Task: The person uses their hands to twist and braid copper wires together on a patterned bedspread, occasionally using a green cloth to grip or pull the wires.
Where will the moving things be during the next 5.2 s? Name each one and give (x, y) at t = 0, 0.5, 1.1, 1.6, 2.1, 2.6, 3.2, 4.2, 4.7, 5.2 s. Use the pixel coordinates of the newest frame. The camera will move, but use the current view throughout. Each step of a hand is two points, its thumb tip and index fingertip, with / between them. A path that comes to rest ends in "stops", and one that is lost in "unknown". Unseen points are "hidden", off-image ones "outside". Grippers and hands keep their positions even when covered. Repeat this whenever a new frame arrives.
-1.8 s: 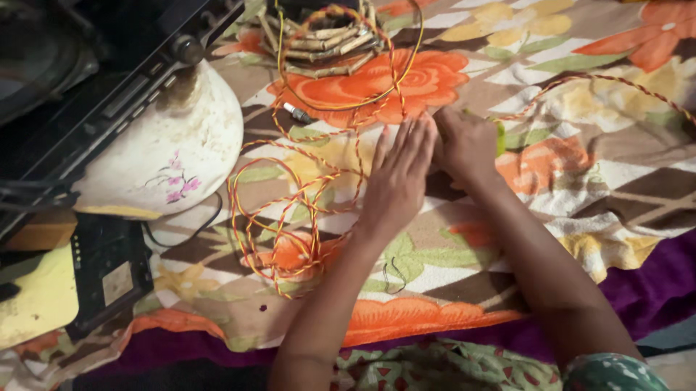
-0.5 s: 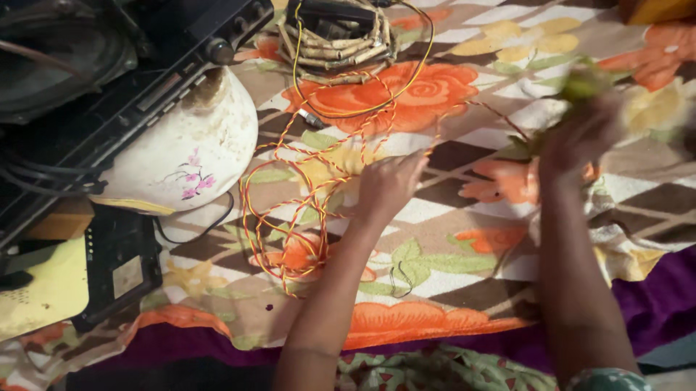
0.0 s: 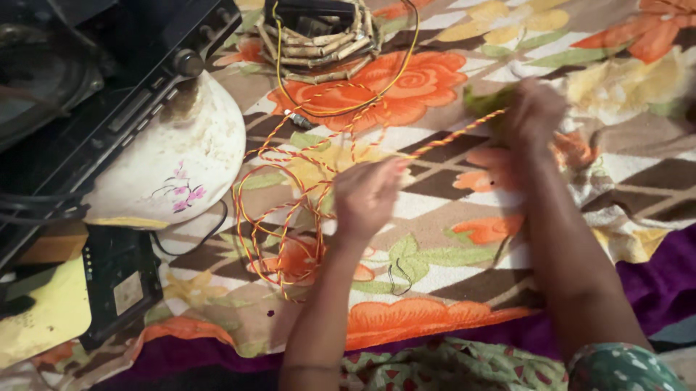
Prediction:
twisted orange and yellow wire: (315, 195) (306, 206) (301, 193) (315, 203) (323, 199) (329, 202) (322, 202) (322, 200) (327, 200) (319, 197)
green cloth: (489, 106) (522, 75) (516, 85) (461, 129) (624, 96) (518, 147) (496, 138) (561, 151) (530, 170) (505, 170)
left hand: (400, 169)/(405, 161) (406, 155)/(403, 148) (350, 148)/(353, 140) (448, 155)/(441, 134) (431, 170)/(430, 161) (423, 168)/(417, 170) (436, 169)/(432, 163) (471, 198)/(460, 167) (455, 214)/(429, 173) (430, 168)/(422, 171)
right hand: (524, 87)/(518, 98) (530, 109)/(517, 100) (548, 62)/(534, 76) (471, 98)/(470, 109) (666, 81)/(649, 99) (434, 149)/(437, 153) (505, 124)/(508, 134) (507, 144)/(510, 157) (445, 133)/(458, 152) (439, 134)/(443, 149)

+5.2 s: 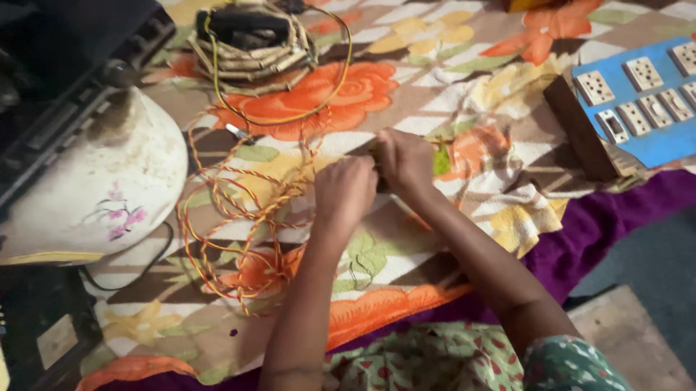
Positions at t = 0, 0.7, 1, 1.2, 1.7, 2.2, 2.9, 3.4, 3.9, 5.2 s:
green cloth: (438, 160) (449, 154) (428, 142) (505, 119) (409, 174) (468, 151) (530, 164) (649, 202) (635, 195) (434, 119)
blue switchboard box: (633, 104) (633, 104) (633, 104) (633, 104) (633, 104) (633, 104) (633, 104) (657, 109) (658, 109) (439, 40)
left hand: (373, 167)/(366, 171) (370, 168)/(366, 169) (371, 179)/(369, 167) (365, 178)/(366, 166) (321, 154)/(316, 140) (399, 177)/(391, 129) (420, 171)/(416, 147) (406, 178)/(405, 171) (406, 176)/(402, 171) (398, 185)/(398, 183)
right hand: (379, 133)/(383, 147) (384, 148)/(388, 151) (434, 140)/(444, 139) (534, 91)/(531, 110) (404, 159)/(411, 162) (463, 141)/(473, 153) (577, 136)/(574, 139) outside/(681, 161) (689, 138)/(676, 135) (432, 59)/(426, 78)

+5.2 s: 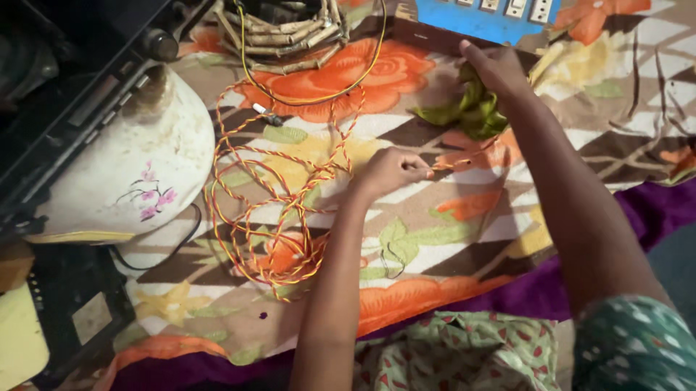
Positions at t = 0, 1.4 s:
twisted orange and yellow wire: (291, 201) (313, 227)
green cloth: (468, 106) (492, 210)
blue switchboard box: (478, 20) (549, 47)
left hand: (427, 176)/(427, 174) (425, 219)/(416, 216)
right hand: (468, 41)/(460, 62) (437, 197)/(427, 192)

